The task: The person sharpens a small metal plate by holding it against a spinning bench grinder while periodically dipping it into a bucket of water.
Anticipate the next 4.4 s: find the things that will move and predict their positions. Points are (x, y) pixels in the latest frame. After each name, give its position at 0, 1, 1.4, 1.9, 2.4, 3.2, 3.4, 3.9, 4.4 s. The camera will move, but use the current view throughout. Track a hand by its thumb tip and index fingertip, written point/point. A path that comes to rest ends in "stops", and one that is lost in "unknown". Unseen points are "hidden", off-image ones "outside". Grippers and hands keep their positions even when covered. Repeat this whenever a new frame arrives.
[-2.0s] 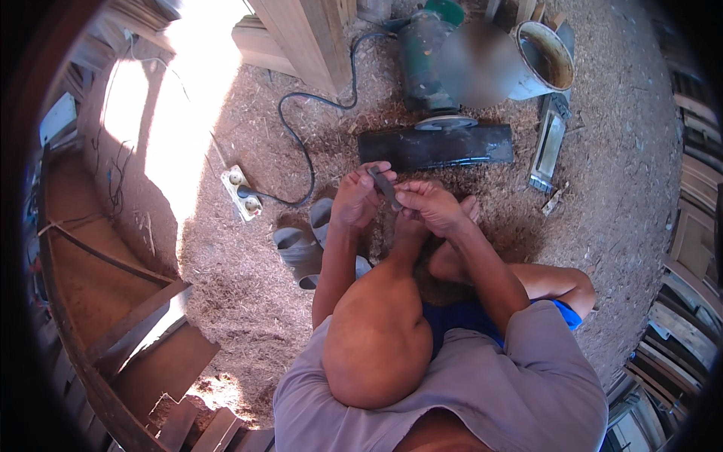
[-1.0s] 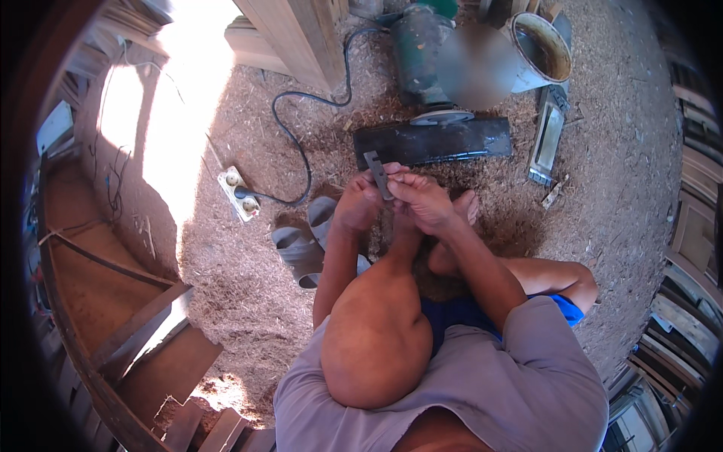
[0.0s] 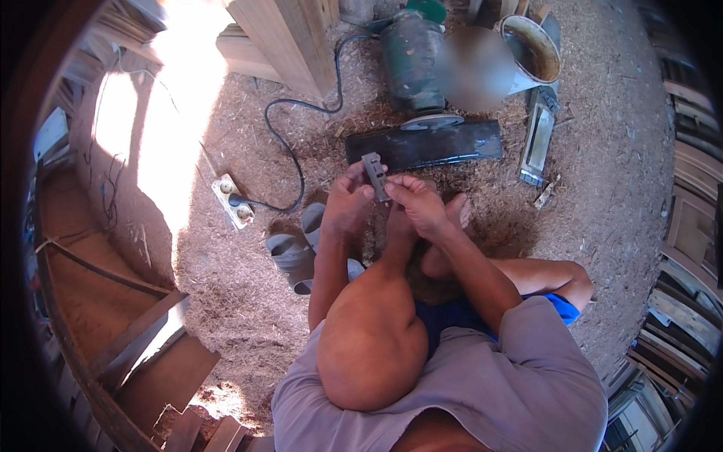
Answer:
small slotted metal plate: (376, 177) (419, 187) (449, 187) (458, 192) (454, 180) (431, 144) (429, 137) (427, 134) (420, 134)
left hand: (374, 185)/(377, 164) (404, 173)/(408, 162) (442, 175)/(444, 176) (448, 178)/(447, 180) (436, 173)/(434, 173) (412, 151)/(410, 150) (410, 142)/(408, 142) (410, 137)/(409, 138) (405, 134)/(405, 136)
right hand: (388, 186)/(383, 186) (439, 202)/(434, 195) (458, 212)/(458, 202) (468, 212)/(468, 202) (472, 195)/(469, 190) (443, 146)/(445, 144) (439, 144)/(443, 140) (437, 138)/(441, 136) (432, 136)/(436, 134)

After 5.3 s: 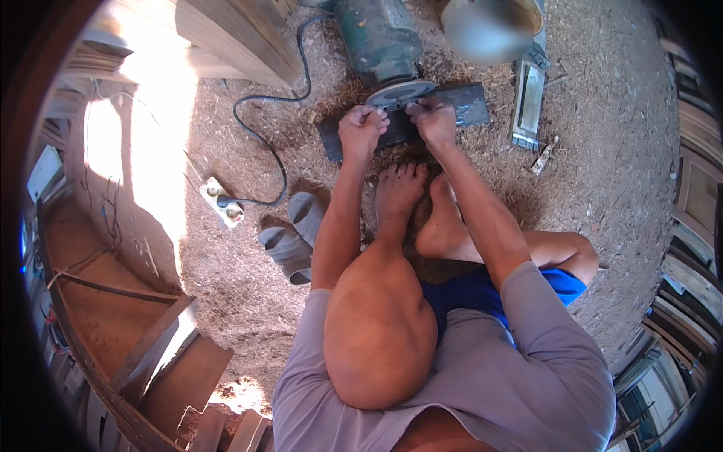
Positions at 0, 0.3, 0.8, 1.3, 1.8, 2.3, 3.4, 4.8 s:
left hand: (381, 109)/(379, 110) (383, 109)/(383, 110) (379, 109)/(378, 111) (380, 109)/(380, 110) (373, 112)/(373, 111) (368, 114)/(368, 114) (368, 113)/(367, 114) (376, 111)/(376, 112)
right hand: (409, 108)/(418, 104) (412, 107)/(417, 104) (409, 107)/(417, 106) (411, 106)/(417, 104) (403, 107)/(408, 106) (397, 108)/(401, 106) (396, 106)/(398, 107) (405, 104)/(408, 105)

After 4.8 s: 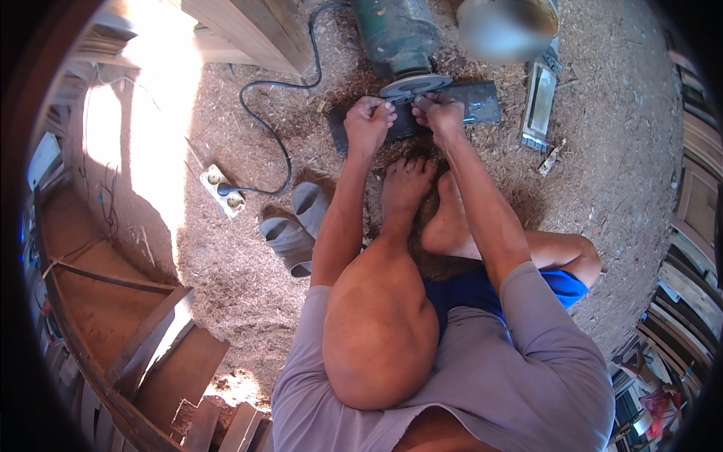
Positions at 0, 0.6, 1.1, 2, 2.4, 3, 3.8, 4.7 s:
small slotted metal plate: (403, 97) (398, 100) (389, 101) (398, 98) (391, 99) (385, 103) (444, 164) (569, 182)
left hand: (388, 103)/(387, 104) (381, 105)/(381, 105) (373, 107)/(373, 107) (381, 105)/(381, 105) (376, 106)/(375, 107) (370, 108)/(369, 108) (427, 117)/(436, 92) (554, 146)/(555, 138)
right hand: (418, 98)/(420, 98) (410, 100)/(413, 100) (402, 102)/(405, 103) (412, 99)/(415, 99) (405, 101)/(408, 101) (398, 103)/(402, 103) (468, 232)/(472, 208) (583, 230)/(586, 214)

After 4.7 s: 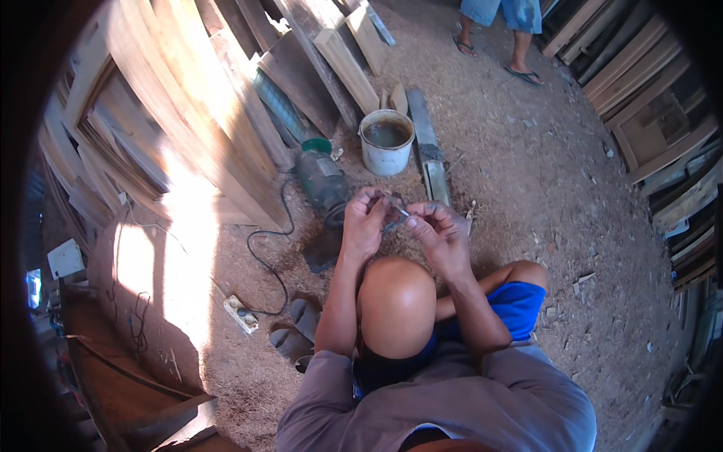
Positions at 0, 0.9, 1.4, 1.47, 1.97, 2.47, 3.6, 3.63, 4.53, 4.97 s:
small slotted metal plate: (396, 207) (381, 208) (378, 210) (380, 210) (379, 212) (380, 220) (381, 213) stops
left hand: (386, 198)/(386, 194) (377, 210)/(381, 199) (374, 211)/(377, 203) (375, 211)/(378, 203) (373, 212)/(377, 203) (373, 215)/(376, 202) (382, 229)/(386, 198) (382, 229)/(386, 199) (386, 222)/(388, 208) (385, 223)/(386, 206)
right hand: (411, 221)/(410, 213) (392, 224)/(391, 212) (387, 224)/(386, 215) (388, 223)/(386, 215) (389, 222)/(388, 217) (384, 231)/(385, 228) (388, 221)/(388, 223) (388, 220)/(388, 223) (393, 216)/(389, 220) (391, 215)/(393, 225)

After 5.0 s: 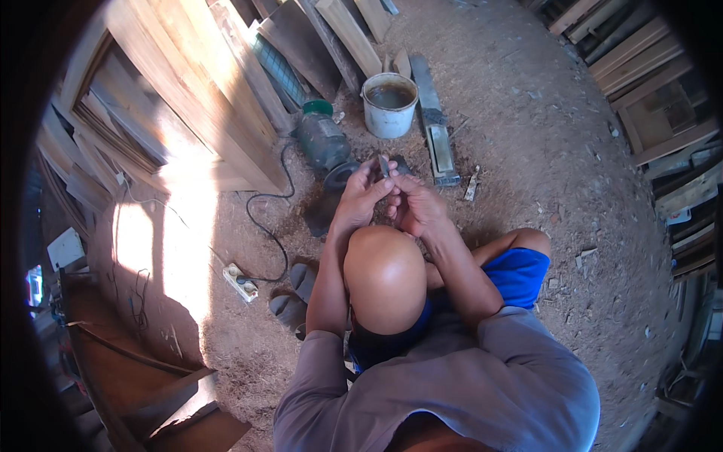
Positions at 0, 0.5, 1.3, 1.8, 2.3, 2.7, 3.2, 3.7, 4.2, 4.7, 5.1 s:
small slotted metal plate: (383, 167) (380, 168) (376, 167) (379, 183) (373, 192) (371, 192) (373, 192) (368, 186) (369, 190) (367, 181) (371, 181)
left hand: (389, 179)/(390, 163) (386, 175)/(391, 168) (384, 177)/(388, 166) (367, 173)/(369, 169) (349, 179)/(369, 165) (348, 182)/(368, 169) (348, 184)/(372, 168) (358, 192)/(382, 179) (360, 196)/(378, 183) (358, 174)/(362, 169) (362, 177)/(365, 175)
right hand: (395, 171)/(398, 181) (393, 168)/(392, 178) (390, 169)/(388, 176) (391, 193)/(385, 189) (390, 197)/(383, 195) (389, 195)/(384, 196) (385, 195)/(381, 195) (381, 193)/(378, 190) (379, 194)/(376, 192) (379, 189)/(378, 182) (378, 194)/(378, 183)

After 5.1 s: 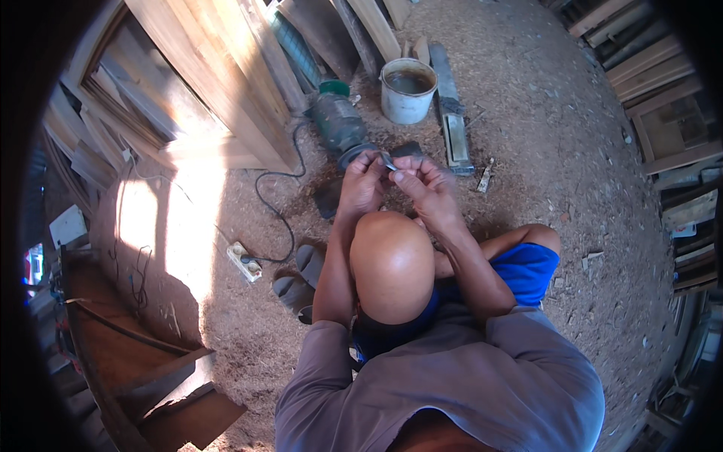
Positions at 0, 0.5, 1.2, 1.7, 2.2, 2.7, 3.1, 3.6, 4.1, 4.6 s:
small slotted metal plate: (389, 163) (389, 162) (408, 155) (443, 123) (404, 78) (402, 89) (400, 88) (371, 182) (364, 183) (359, 180)
left hand: (379, 159)/(383, 157) (382, 162)/(384, 158) (391, 187)/(392, 185) (402, 200)/(408, 197) (370, 208)/(376, 202) (366, 225)/(373, 220) (380, 215)/(381, 208) (363, 190)/(361, 189) (356, 192)/(353, 192) (349, 188)/(348, 190)
right hand: (396, 175)/(397, 164) (397, 176)/(397, 165) (413, 152)/(413, 156) (443, 108)/(440, 113) (409, 80)/(410, 76) (410, 93)/(409, 93) (403, 81)/(402, 81) (381, 175)/(379, 174) (375, 180)/(378, 178) (370, 176)/(372, 176)

